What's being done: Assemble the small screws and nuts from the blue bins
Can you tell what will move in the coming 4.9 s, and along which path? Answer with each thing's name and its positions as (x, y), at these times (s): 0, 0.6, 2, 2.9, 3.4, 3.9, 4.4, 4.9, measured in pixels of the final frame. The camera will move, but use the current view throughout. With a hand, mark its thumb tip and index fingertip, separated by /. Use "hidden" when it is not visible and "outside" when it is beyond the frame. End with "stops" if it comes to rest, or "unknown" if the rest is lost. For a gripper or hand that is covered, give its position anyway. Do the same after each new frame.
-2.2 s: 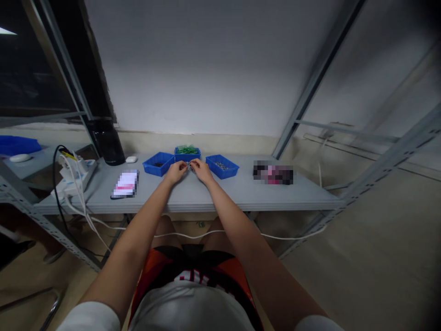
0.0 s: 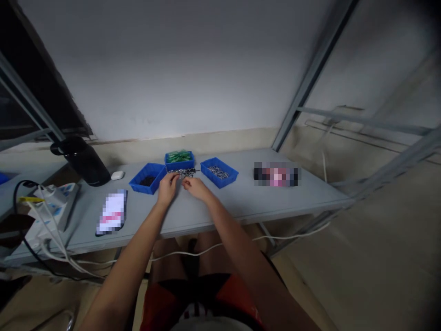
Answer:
small metal screw: (184, 183) (188, 171) (181, 173) stops
right hand: (183, 182)/(180, 185) (190, 171)/(189, 169) (182, 175)/(180, 173) (184, 176)/(182, 177) (182, 176)/(180, 176) (183, 174)/(182, 175) (185, 173)/(184, 176) (183, 177)/(183, 180)

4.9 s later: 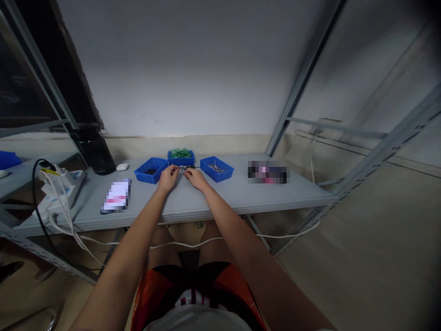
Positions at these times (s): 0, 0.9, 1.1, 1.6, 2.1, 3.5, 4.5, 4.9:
right hand: (184, 173)/(183, 176) (187, 166)/(185, 167) (186, 168)/(184, 169) (184, 173)/(183, 175) (183, 175)/(181, 176) (185, 170)/(184, 173) (188, 165)/(191, 157) (192, 174)/(191, 172)

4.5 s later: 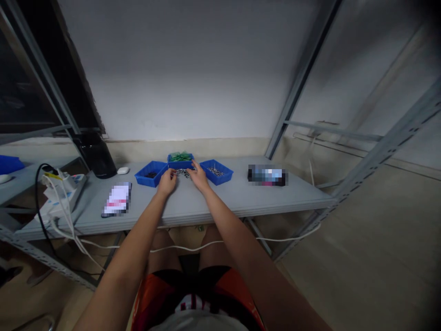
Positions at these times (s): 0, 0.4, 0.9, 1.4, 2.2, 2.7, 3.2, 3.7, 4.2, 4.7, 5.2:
small metal screw: (187, 170) (191, 174) (191, 174) (189, 174) (187, 171) (183, 174) (182, 175) (185, 171) (183, 177) (182, 178) (184, 173)
right hand: (189, 169)/(191, 160) (192, 178)/(192, 175) (190, 176)/(192, 174) (190, 175)/(189, 176) (187, 172)/(185, 171) (184, 177)/(182, 176) (183, 176)/(180, 176) (186, 171)/(184, 173) (183, 177)/(181, 180) (182, 179)/(179, 182) (184, 174)/(183, 175)

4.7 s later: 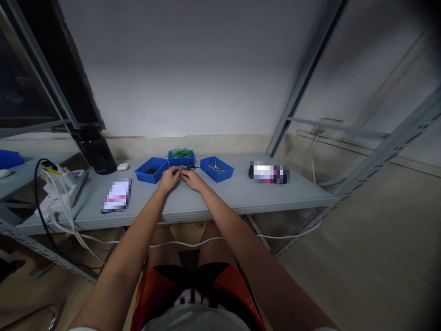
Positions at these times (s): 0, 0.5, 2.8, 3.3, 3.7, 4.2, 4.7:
right hand: (181, 176)/(179, 178) (184, 170)/(182, 172) (192, 160)/(177, 156) (187, 174)/(184, 173) stops

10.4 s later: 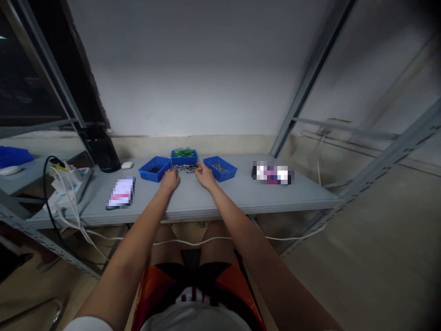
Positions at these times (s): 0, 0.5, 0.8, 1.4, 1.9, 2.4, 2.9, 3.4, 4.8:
small metal nut: (177, 171) hidden hidden hidden (189, 169) stops
left hand: (177, 176)/(178, 171) (187, 170)/(184, 170) (185, 168)/(183, 169) (182, 170)/(182, 170) (188, 172)/(189, 172) stops
right hand: (196, 171)/(195, 164) (195, 174)/(192, 170) (194, 174)/(191, 172) (195, 174)/(192, 171) (194, 172)/(192, 171) (195, 169)/(193, 174) (195, 170)/(193, 171) (195, 170)/(193, 172) (191, 170)/(189, 170)

